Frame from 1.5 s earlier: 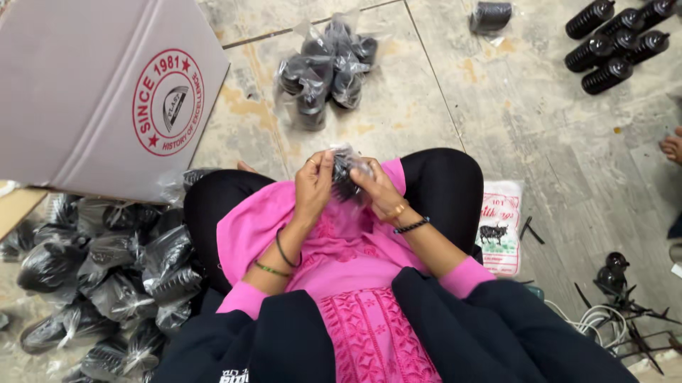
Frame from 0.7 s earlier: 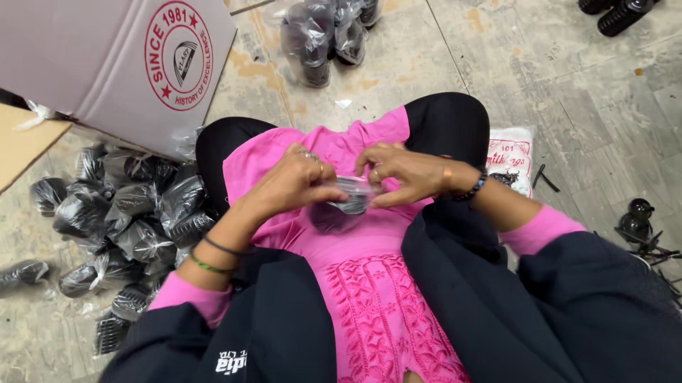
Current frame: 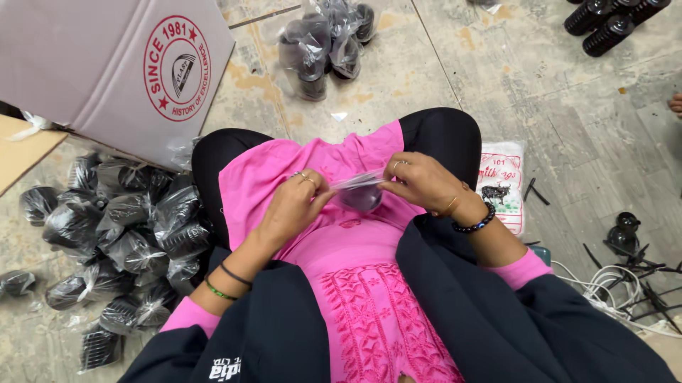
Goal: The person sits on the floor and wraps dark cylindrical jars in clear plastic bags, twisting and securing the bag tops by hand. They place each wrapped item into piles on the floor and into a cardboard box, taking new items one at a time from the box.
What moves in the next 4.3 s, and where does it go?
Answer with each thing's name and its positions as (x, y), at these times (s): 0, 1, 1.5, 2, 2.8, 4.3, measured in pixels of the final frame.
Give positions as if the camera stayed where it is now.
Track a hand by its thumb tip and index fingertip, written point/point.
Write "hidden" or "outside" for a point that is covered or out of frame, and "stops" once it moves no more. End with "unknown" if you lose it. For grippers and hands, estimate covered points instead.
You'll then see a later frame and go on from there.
dark ribbed jar in clear plastic bag: (360, 196) (347, 200) (347, 197) (343, 196) (344, 188) (336, 183)
left hand: (334, 194)/(324, 193) (329, 199)/(325, 199) (330, 200)/(318, 201) (339, 167)/(341, 179) (341, 188)/(335, 191) (320, 176)/(318, 186)
right hand: (381, 187)/(388, 180) (376, 187)/(379, 183) (378, 183)/(382, 180) (355, 214)/(351, 208) (348, 186)/(347, 182) (360, 167)/(365, 169)

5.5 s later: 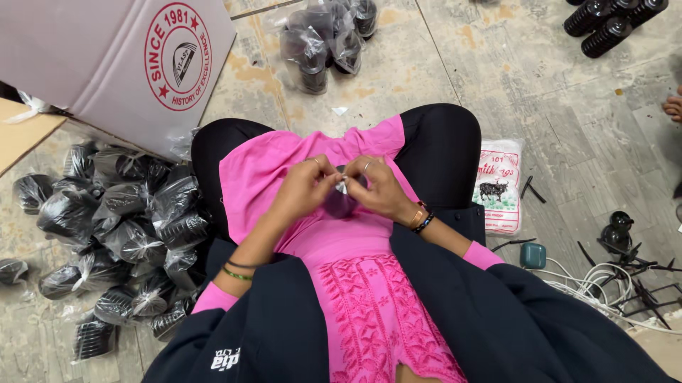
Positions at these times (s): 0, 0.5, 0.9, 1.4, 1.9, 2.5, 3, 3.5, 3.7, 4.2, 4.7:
dark ribbed jar in clear plastic bag: (341, 196) (348, 192) (316, 170) hidden hidden hidden hidden hidden hidden hidden hidden
dark ribbed jar in clear plastic bag: (312, 72) (312, 72) (312, 72) (312, 72) (306, 86) (318, 131) (328, 190) (347, 209) (343, 191) (349, 203) (331, 189)
left hand: (338, 175)/(331, 175) (329, 171)/(321, 174) (301, 165)/(296, 171) (130, 192)/(132, 196) (256, 146)/(244, 138) (292, 112)/(298, 118) (337, 145)/(335, 145) (326, 219)/(312, 205) (317, 187)/(322, 180) (325, 178)/(312, 171) (336, 148)/(343, 156)
right hand: (345, 183)/(346, 179) (343, 178)/(340, 167) (330, 158)/(338, 157) (312, 116)/(330, 95) (299, 109)/(321, 89) (351, 133)/(331, 104) (337, 175)/(331, 164) (371, 200)/(371, 192) (377, 178)/(379, 168) (379, 164)/(386, 156) (344, 195)/(337, 190)

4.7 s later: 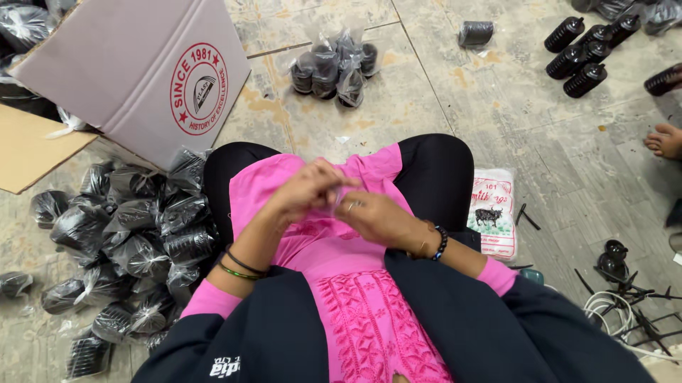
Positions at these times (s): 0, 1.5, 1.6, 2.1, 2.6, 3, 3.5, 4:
dark ribbed jar in clear plastic bag: (335, 200) (354, 214) (354, 215) (341, 182) (335, 189) (347, 196) (346, 200) (347, 203)
left hand: (339, 172)/(346, 180) (348, 190)/(343, 191) (351, 196)/(343, 199) (338, 182)/(330, 187) (330, 172)/(329, 179) (349, 189)/(341, 190) (343, 189)/(335, 190) (345, 195)/(336, 197)
right hand: (345, 216)/(339, 210) (359, 191)/(360, 192) (358, 192)/(359, 191) (350, 187)/(353, 177) (347, 198)/(350, 194) (356, 187)/(353, 176) (354, 197)/(356, 193) (355, 192)/(356, 187)

